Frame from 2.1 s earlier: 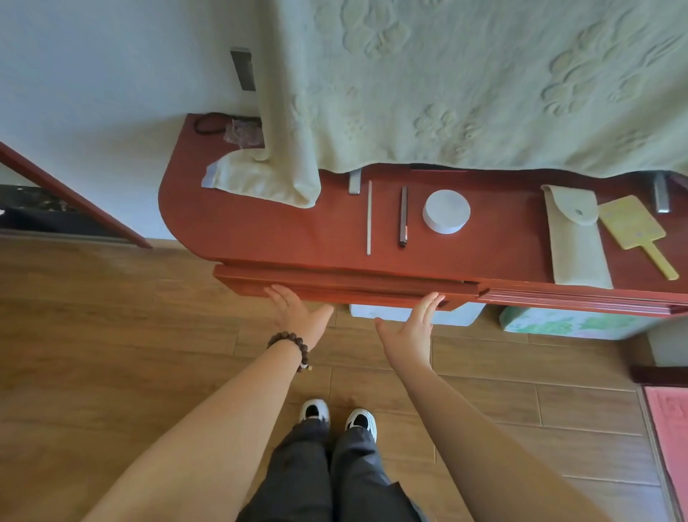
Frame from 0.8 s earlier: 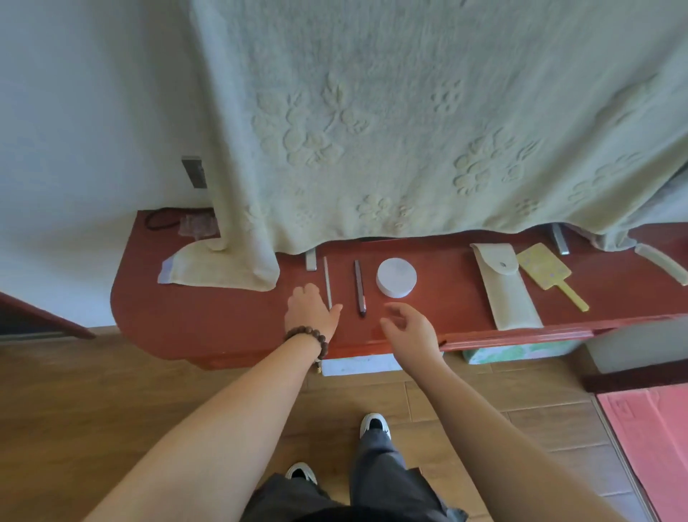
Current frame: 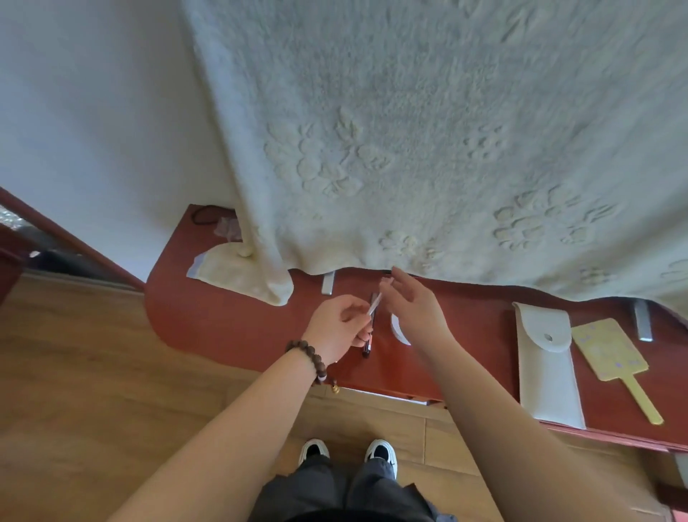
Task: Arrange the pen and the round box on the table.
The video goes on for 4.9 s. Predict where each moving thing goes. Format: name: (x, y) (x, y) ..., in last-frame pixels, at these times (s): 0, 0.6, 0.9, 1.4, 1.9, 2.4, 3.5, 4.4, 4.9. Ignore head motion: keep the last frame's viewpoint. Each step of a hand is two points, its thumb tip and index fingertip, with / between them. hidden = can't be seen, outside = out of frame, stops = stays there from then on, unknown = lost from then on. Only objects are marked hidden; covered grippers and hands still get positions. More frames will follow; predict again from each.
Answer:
thin white makeup pen: (373, 307) (345, 336) (333, 337) (336, 321) (335, 314) (333, 310) stops
small white pen cap: hidden hidden (382, 264) (359, 299) (346, 314) stops
dark makeup pen: (370, 332) (370, 332) (370, 332) (370, 332) (370, 332) (370, 332) (385, 313) (385, 328) (353, 311)
left hand: (363, 315)/(368, 312) (351, 321)/(354, 318) (334, 331)/(336, 328) (338, 329)/(341, 315) (339, 319)/(333, 307) (342, 307)/(336, 301) (385, 317)/(389, 321) (386, 333)/(394, 336) (354, 314)/(363, 314)
right hand: (379, 283)/(388, 268) (355, 287)/(351, 282) (383, 256)/(383, 249) (350, 309)/(359, 290) (341, 325)/(344, 304) (358, 317)/(364, 292) (390, 277)/(405, 246) (395, 301)/(386, 285) (401, 282)/(400, 272)

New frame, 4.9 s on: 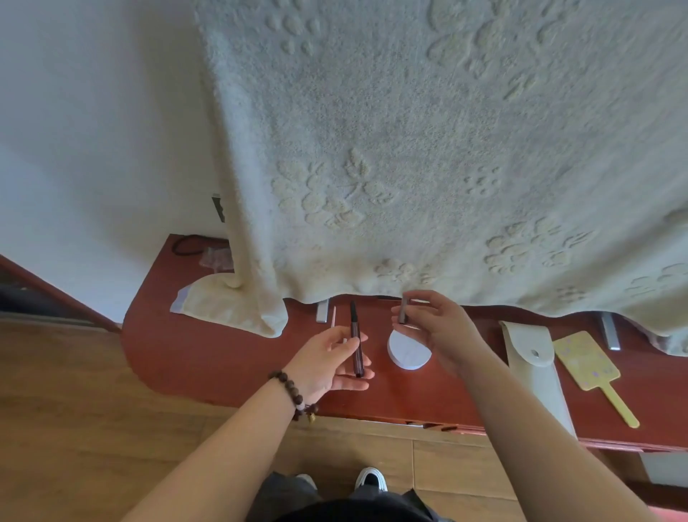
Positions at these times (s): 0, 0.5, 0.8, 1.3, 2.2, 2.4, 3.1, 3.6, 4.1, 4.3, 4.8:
dark pen cap: (403, 311) (376, 333) (372, 342) stops
round white compact box: (410, 348) (410, 348) (410, 348) (410, 348) (420, 341) (455, 340) (515, 365) (485, 367) (440, 349) (437, 342) (411, 350)
left hand: (358, 344)/(366, 343) (362, 358)/(353, 355) (366, 353)/(351, 353) (369, 351)/(349, 353) (410, 363)/(384, 315) (450, 359)/(410, 308) (501, 380)/(466, 335) (477, 365)/(464, 338) (422, 333)/(431, 332) (408, 348)/(404, 341) (415, 411)/(404, 378)
right hand: (403, 309)/(401, 299) (369, 342)/(375, 318) (365, 351)/(370, 328) (366, 351)/(373, 318) (403, 350)/(423, 317) (441, 339)/(436, 318) (493, 353)/(475, 335) (456, 297)/(478, 318) (461, 289)/(453, 300) (458, 290)/(452, 296) (424, 302)/(418, 305)

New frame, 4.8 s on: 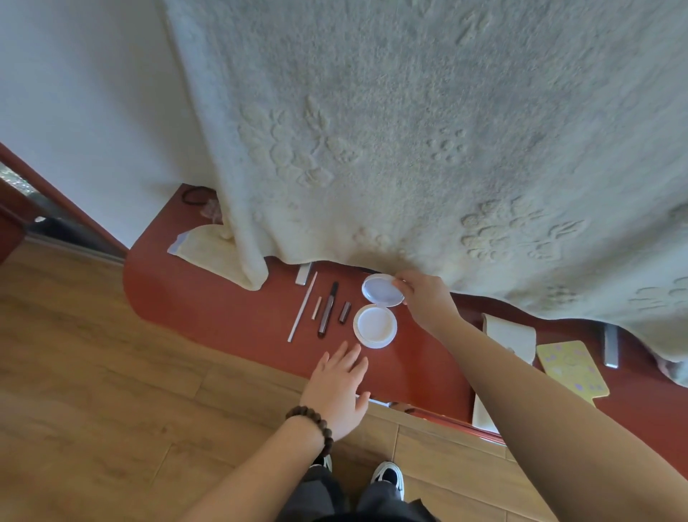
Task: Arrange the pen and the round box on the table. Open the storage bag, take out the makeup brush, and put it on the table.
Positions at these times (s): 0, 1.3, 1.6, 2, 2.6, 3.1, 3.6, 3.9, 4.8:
cream brush storage pouch: (503, 366) (503, 366) (503, 380) (484, 368) (495, 399) (502, 411) (494, 413) (485, 409) (430, 426)
left hand: (368, 383)/(367, 351) (471, 369)/(465, 347) (495, 373)/(471, 335) (500, 369)/(471, 341) (517, 406)/(491, 362) (531, 417)/(502, 364) (512, 440)/(498, 381) (498, 423)/(477, 371) (437, 429)/(419, 395)
right hand: (399, 279)/(395, 282) (490, 389)/(538, 367) (504, 392)/(524, 370) (497, 379)/(507, 360) (545, 379)/(525, 343) (571, 363)/(545, 356) (537, 321)/(540, 338) (580, 301)/(583, 277) (491, 321)/(502, 319)

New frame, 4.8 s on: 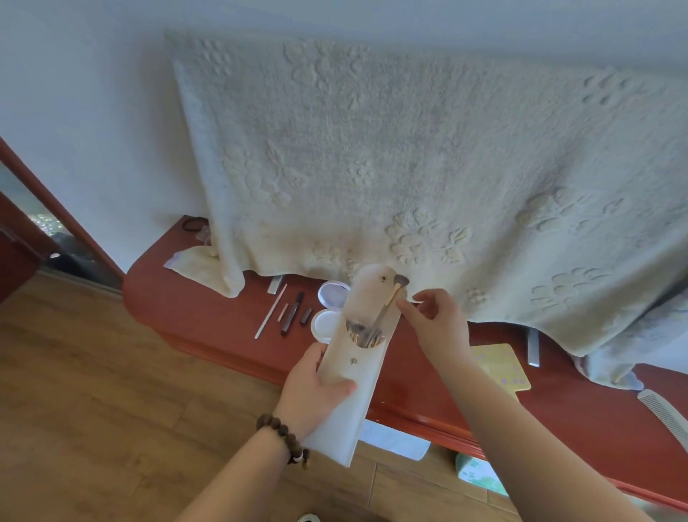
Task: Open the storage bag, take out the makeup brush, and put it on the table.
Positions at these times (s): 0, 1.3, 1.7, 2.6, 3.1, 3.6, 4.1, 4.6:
cream brush storage pouch: (350, 383) (309, 399) (329, 383) (335, 381) (332, 384) (336, 388) (333, 397) (312, 401)
wide makeup brush in clear sleeve: (385, 310) (375, 326) stops
slim makeup brush in clear sleeve: hidden hidden hidden hidden hidden (356, 324) (361, 319) (390, 341)
left hand: (354, 383)/(343, 357) (316, 397)/(301, 375) (334, 379)/(321, 358) (339, 377)/(328, 353) (337, 378)/(325, 357) (340, 383)/(331, 357) (337, 391)/(328, 369) (319, 396)/(304, 376)
right hand: (399, 299)/(410, 300) (339, 325)/(340, 319) (343, 331)/(347, 321) (352, 301)/(356, 298) (351, 313)/(357, 291) (364, 304)/(364, 303) (351, 328)/(363, 319) (391, 328)/(397, 323)

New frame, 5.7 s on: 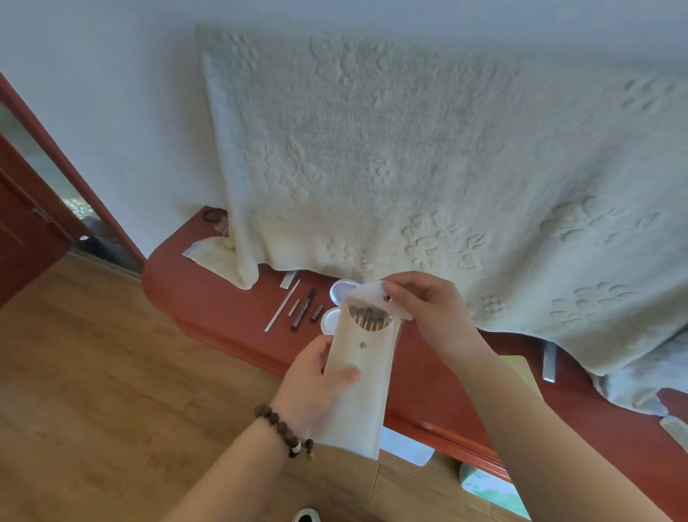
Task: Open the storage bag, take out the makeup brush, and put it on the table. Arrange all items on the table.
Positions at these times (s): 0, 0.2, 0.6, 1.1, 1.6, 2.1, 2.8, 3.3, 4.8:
cream brush storage pouch: (359, 373) (380, 363) (405, 361) (409, 364) (428, 363) (432, 362) (426, 359) stops
yellow hand mirror: (520, 375) (520, 375) (520, 375) (520, 375) (520, 375) (520, 375) (520, 375) (508, 377) (491, 376)
white comb: (676, 432) (676, 432) (676, 432) (676, 432) (676, 432) (676, 432) (676, 432) (676, 432) outside
left hand: (362, 369)/(353, 346) (388, 352)/(380, 327) (418, 349)/(400, 327) (420, 349)/(411, 330) (434, 357)/(425, 335) (401, 366)/(397, 335) (404, 366)/(406, 338) (437, 408)/(442, 371) (461, 422)/(457, 368)
right hand: (387, 287)/(380, 286) (398, 303)/(385, 297) (428, 319)/(407, 300) (421, 360)/(413, 316) (430, 380)/(437, 368) (431, 370)/(445, 372) (442, 372)/(460, 341) (467, 389)/(495, 370) (669, 457)/outside

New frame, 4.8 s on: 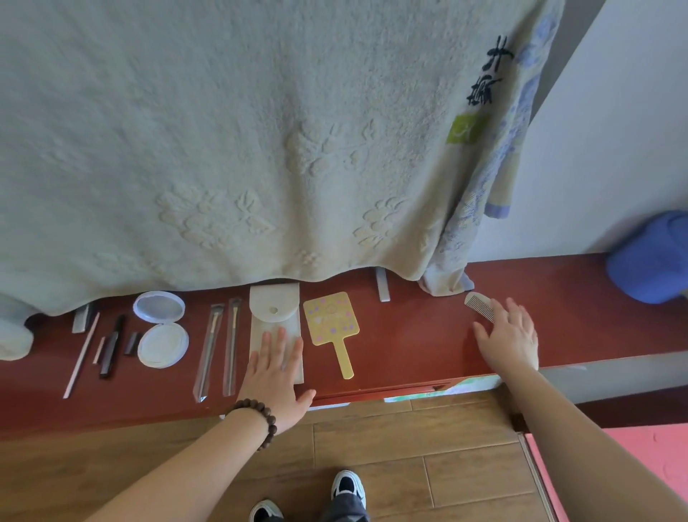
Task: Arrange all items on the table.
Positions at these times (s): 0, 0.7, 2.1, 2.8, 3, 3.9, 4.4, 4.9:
yellow hand mirror: (332, 323) (332, 323) (329, 321) (320, 324) (320, 324) (329, 321) (316, 323) (318, 323)
white comb: (490, 314) (423, 337) (379, 331) (379, 331) (379, 331) (379, 331) (379, 331) (367, 328)
left hand: (315, 382)/(299, 332) (311, 384)/(299, 332) (251, 383)/(241, 341) (257, 401)/(230, 359) (255, 401)/(228, 358) (289, 400)/(271, 347) (293, 407)/(275, 351) (293, 407)/(274, 351)
right hand: (477, 321)/(493, 300) (423, 351)/(426, 323) (293, 355)/(298, 317) (243, 388)/(252, 345) (248, 384)/(249, 345) (309, 369)/(323, 333) (305, 368)/(313, 329) (349, 354)/(368, 322)

